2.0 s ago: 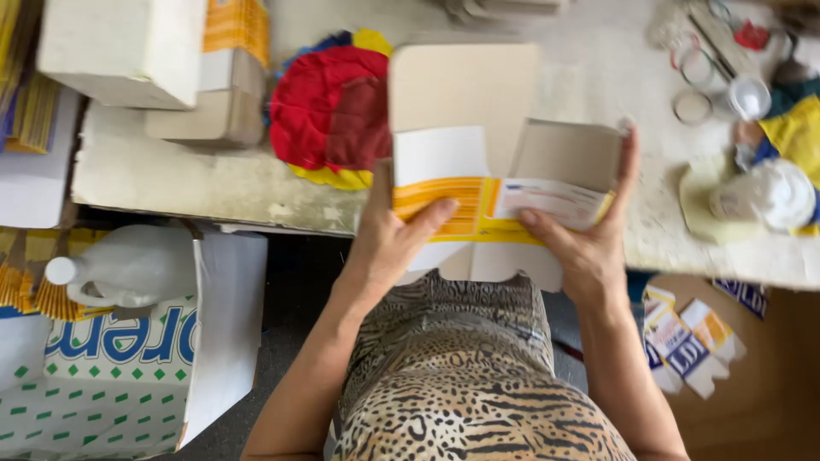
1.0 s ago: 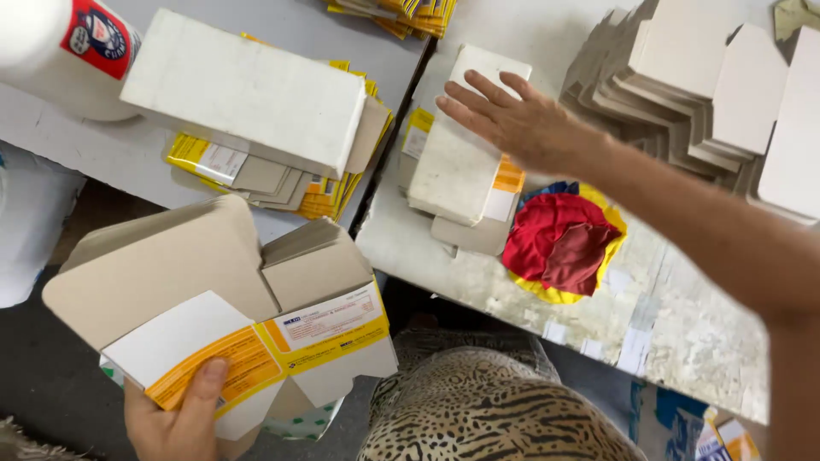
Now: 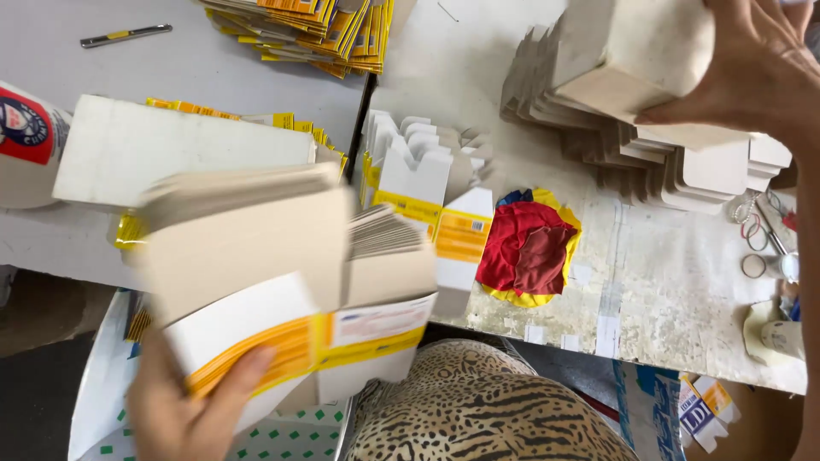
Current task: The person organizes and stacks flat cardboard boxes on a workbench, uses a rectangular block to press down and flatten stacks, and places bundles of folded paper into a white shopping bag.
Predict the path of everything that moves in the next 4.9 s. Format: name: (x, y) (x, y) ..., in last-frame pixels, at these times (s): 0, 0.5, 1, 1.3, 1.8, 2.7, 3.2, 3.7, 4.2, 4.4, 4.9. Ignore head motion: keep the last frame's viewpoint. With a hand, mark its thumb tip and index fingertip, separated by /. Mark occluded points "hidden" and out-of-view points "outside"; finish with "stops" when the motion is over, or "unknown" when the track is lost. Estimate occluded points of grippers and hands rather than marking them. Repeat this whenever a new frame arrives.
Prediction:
bundle of flat yellow-and-white cartons: (282, 295) (570, 236) (562, 249) (617, 220) (488, 215) (463, 193) (463, 218) (465, 239) (456, 245) (503, 237) (456, 209)
stack of flat yellow-and-white cartons: (429, 205) (429, 205) (429, 205) (429, 205) (429, 205) (481, 184) (469, 177) (490, 143) (502, 240) (531, 223) (503, 200)
scuffed white rectangular block: (557, 126) (677, 100) stops
left hand: (252, 345)/(208, 297) (546, 250)/(537, 205) (546, 278)/(567, 189) (442, 257)/(463, 203) (423, 212)/(419, 164) (440, 167)/(366, 137) (428, 213)/(391, 184) (426, 250)/(381, 193) (358, 267)/(388, 239) (395, 260)/(408, 214) (360, 229)/(367, 187)

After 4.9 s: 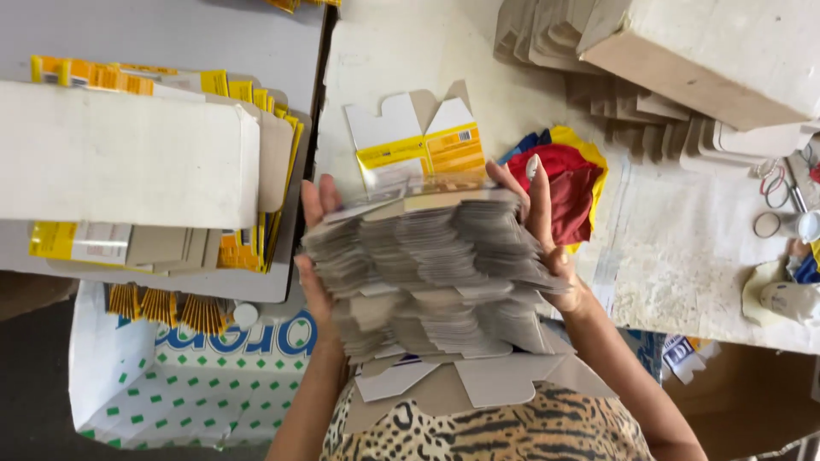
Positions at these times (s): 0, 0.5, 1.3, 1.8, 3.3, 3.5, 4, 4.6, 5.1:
bundle of flat yellow-and-white cartons: (423, 224) (413, 238) (457, 271) (455, 304) (453, 199) (455, 212) (453, 205) (427, 194) (445, 186)
stack of flat yellow-and-white cartons: (442, 320) (426, 328) (409, 398) outside (443, 239) (445, 229) (453, 203) (458, 197) (522, 216)
left hand: (301, 268)/(317, 193) (340, 248)/(349, 211) (335, 318)/(371, 266) (342, 366)/(359, 287) (427, 181)/(360, 93) (417, 154)/(380, 87) (396, 167)/(343, 127) (457, 208)/(426, 153) (458, 208)/(428, 155)
right hand: (570, 251)/(537, 162) (542, 253)/(533, 158) (591, 253)/(562, 204) (559, 281)/(549, 209) (489, 205)/(564, 128) (487, 229)/(561, 158) (503, 198)/(539, 154) (469, 181)/(532, 136) (472, 190)/(529, 124)

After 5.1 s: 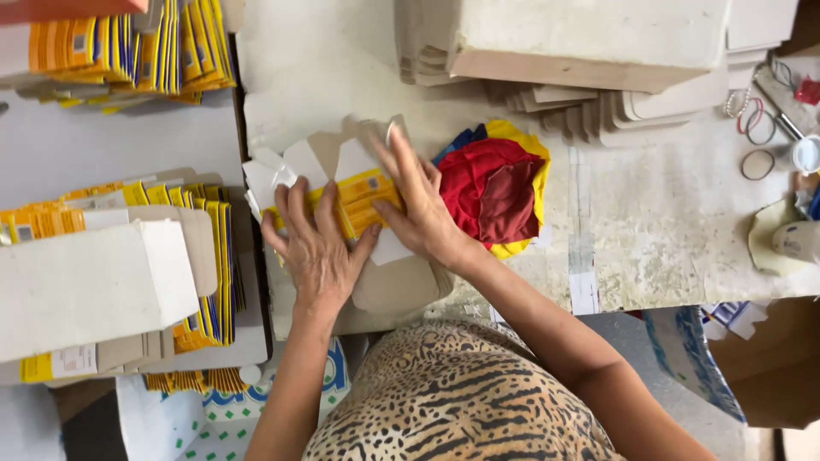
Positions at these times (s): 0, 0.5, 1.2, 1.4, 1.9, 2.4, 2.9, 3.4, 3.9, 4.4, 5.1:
bundle of flat yellow-and-white cartons: (352, 211) (350, 215) (343, 202) (313, 197) (322, 207) (368, 208) (347, 176) (353, 160) (362, 163) (357, 158) (354, 153)
stack of flat yellow-and-white cartons: (372, 243) (371, 241) (364, 243) (352, 248) (357, 245) (378, 240) (360, 206) (366, 190) (373, 193) (369, 188) (366, 183)
scuffed white rectangular block: (589, 36) (566, 33) (351, 194) (333, 212) (335, 218) (362, 223) (320, 171) (328, 149) (335, 147) (332, 137) (325, 144)
left hand: (378, 226)/(329, 186) (372, 227)/(322, 189) (322, 219)/(291, 184) (276, 212)/(231, 180) (292, 225)/(250, 194) (290, 235)/(264, 211) (269, 186)/(253, 167) (281, 169)/(238, 145) (300, 170)/(243, 137) (302, 170)/(257, 134) (295, 175)/(242, 142)
right hand: (384, 206)/(405, 134) (532, 84)/outside (319, 177)/(386, 75) (292, 207)/(313, 119) (334, 227)/(359, 136) (399, 224)/(441, 161) (349, 176)/(394, 99) (405, 179)/(424, 114) (401, 190)/(435, 105) (381, 205)/(426, 101) (379, 209)/(422, 107)

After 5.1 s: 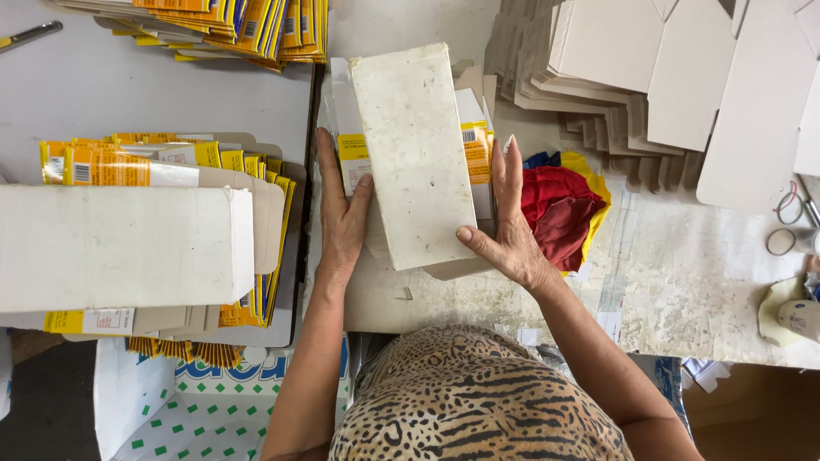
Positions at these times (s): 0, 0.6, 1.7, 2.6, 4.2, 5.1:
bundle of yellow-and-purple LDI cartons: (186, 13) (186, 13) (186, 13) (186, 13) (186, 13) outside
left hand: (369, 177)/(324, 133) (364, 174)/(323, 133) (395, 271)/(353, 232) (267, 316)/(231, 313) (47, 83)/outside (120, 18)/(99, 2)
right hand: (457, 233)/(519, 142) (452, 218)/(512, 133) (759, 330)/(763, 321) (709, 286)/(696, 254) outside outside

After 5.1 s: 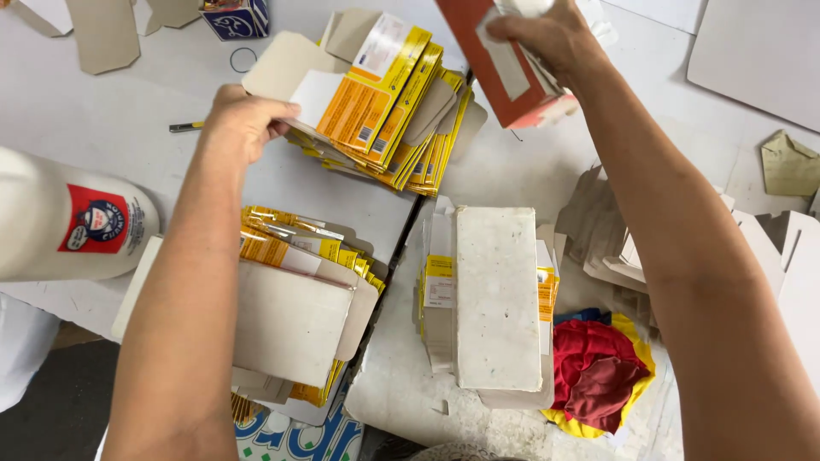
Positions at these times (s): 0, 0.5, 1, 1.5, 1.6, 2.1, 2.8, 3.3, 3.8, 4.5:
red-and-white box weight: (523, 58) (519, 71) (515, 88) (510, 110) (510, 110) (510, 110) (510, 110) hidden hidden hidden
bundle of yellow-and-purple LDI cartons: (352, 90) (402, 85) (708, 373) (685, 439) (694, 438) (717, 439) (713, 426) (708, 425) (699, 425) (704, 431)
left hand: (296, 108)/(282, 90) (318, 37)/(311, 15) (767, 359)/(746, 327) (665, 455)/(691, 411) (672, 454)/(697, 402) (676, 447)/(703, 393) (673, 439)/(698, 395) (659, 436)/(669, 385) (640, 446)/(646, 395) (635, 457)/(635, 407)

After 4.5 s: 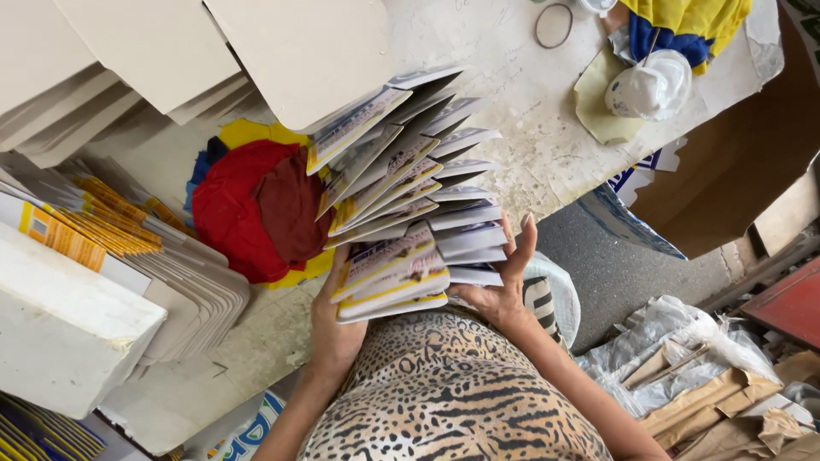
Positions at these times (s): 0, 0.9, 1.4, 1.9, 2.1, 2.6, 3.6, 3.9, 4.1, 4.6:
bundle of yellow-and-purple LDI cartons: (410, 205) (397, 185) (391, 187) (433, 207) (441, 242) outside (264, 436) (247, 436) (235, 420) (234, 420)
translucent plastic jug with white cap: (176, 455) (176, 455) (176, 455) (176, 455) (176, 455) (176, 455) outside outside (193, 459) outside
left hand: (373, 288)/(343, 244) (361, 296)/(326, 248) (394, 292)/(314, 233) (382, 240)/(346, 218) (400, 271)/(359, 239) outside (260, 447)/(258, 447) (246, 443)/(245, 445) stops
right hand: (438, 300)/(532, 228) (447, 294)/(530, 243) (451, 268)/(544, 194) (461, 192)/(534, 111) (459, 262)/(514, 197) (260, 449)/(229, 408) outside outside outside outside

